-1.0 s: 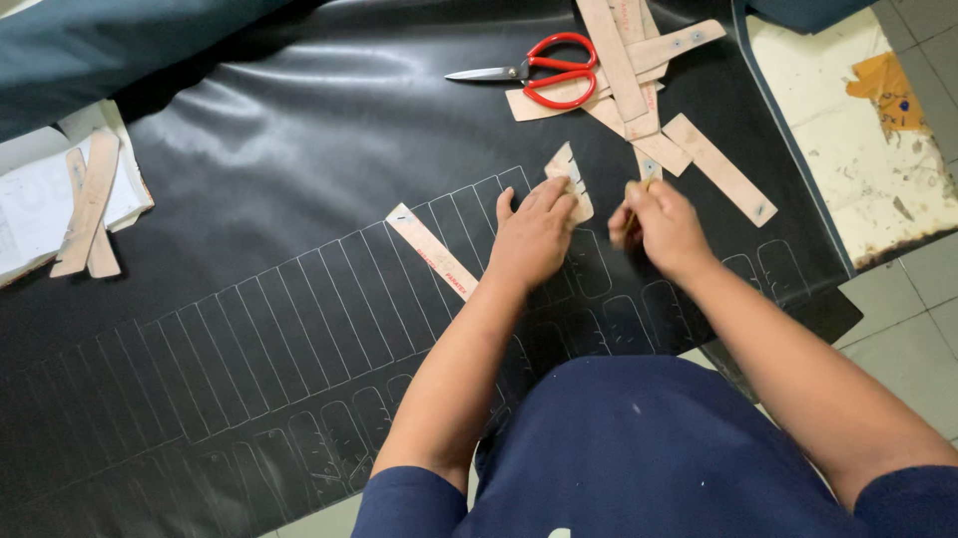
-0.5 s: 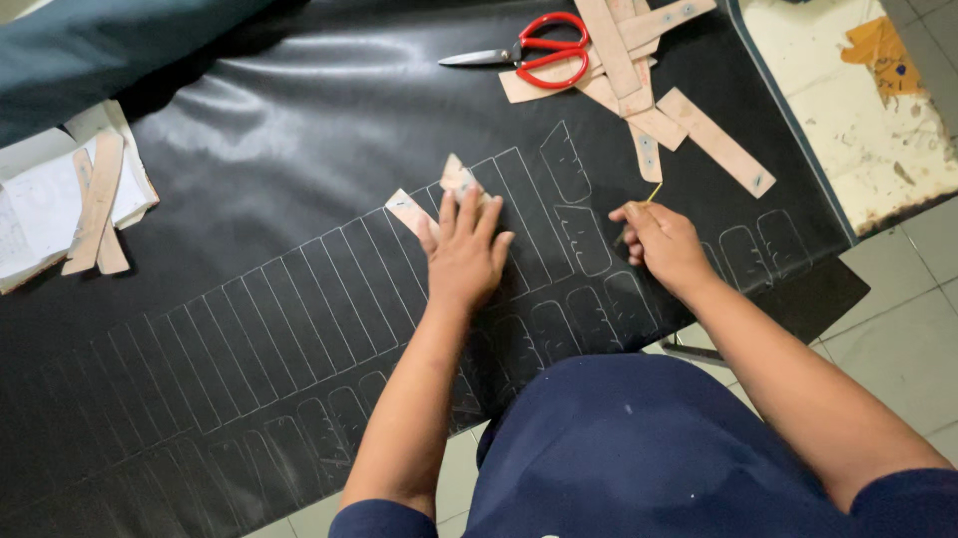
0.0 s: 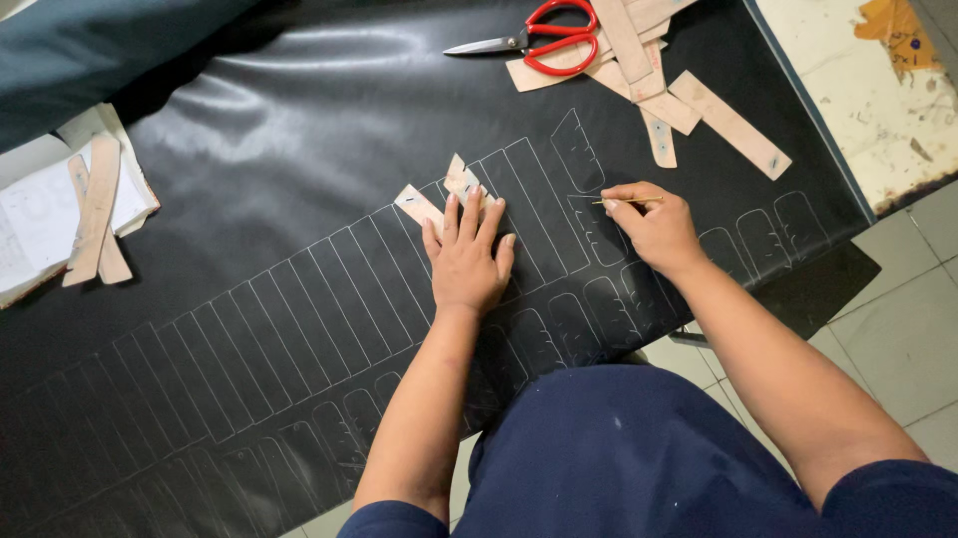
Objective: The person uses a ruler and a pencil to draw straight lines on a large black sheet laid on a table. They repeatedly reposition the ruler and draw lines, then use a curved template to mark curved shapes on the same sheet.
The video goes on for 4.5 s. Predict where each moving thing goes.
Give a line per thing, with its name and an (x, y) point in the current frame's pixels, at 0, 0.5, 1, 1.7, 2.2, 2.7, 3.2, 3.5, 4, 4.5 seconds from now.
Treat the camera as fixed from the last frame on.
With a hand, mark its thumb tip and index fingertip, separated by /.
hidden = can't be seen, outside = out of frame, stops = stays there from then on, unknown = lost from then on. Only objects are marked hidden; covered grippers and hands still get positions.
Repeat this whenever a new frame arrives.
small notched beige template: (464, 182) (464, 182) (464, 182) (464, 182) (464, 182) (464, 182) (450, 205) (449, 207) (483, 153) (462, 44)
beige strip template with red print: (431, 221) (431, 221) (431, 221) (431, 221) (431, 221) (431, 221) (440, 226) (454, 211) (498, 163) (470, 39)
thin yellow marking pen: (629, 200) (625, 202) (608, 123) (596, 122) (751, 119) (730, 103) (689, 57) (664, 28) outside outside
wide rectangular beige strip template: (730, 124) (730, 124) (730, 124) (730, 124) (722, 116) (704, 112) (653, 54) (639, 40) (617, 12) outside
bunch of beige strip templates: (632, 48) (632, 48) (632, 48) (632, 48) (632, 48) (632, 48) (632, 48) outside outside outside
red-handled scissors: (525, 40) (525, 40) (525, 40) (525, 40) (525, 40) (525, 40) (525, 40) (525, 40) (525, 40) (468, 18)
left hand: (511, 240)/(498, 200) (511, 240)/(499, 201) (512, 240)/(499, 202) (512, 241)/(499, 203) (503, 239)/(492, 206) (509, 225)/(475, 216) (480, 219)/(404, 229) (476, 219)/(442, 220) (499, 161)/(503, 157) (468, 34)/(474, 27)
right hand: (610, 203)/(604, 196) (609, 205)/(603, 196) (586, 120)/(579, 115) (581, 111)/(572, 110) (727, 151)/(749, 115) (710, 131)/(719, 130) (622, 78)/(658, 26) (601, 63)/(651, 10) (586, 11)/outside outside

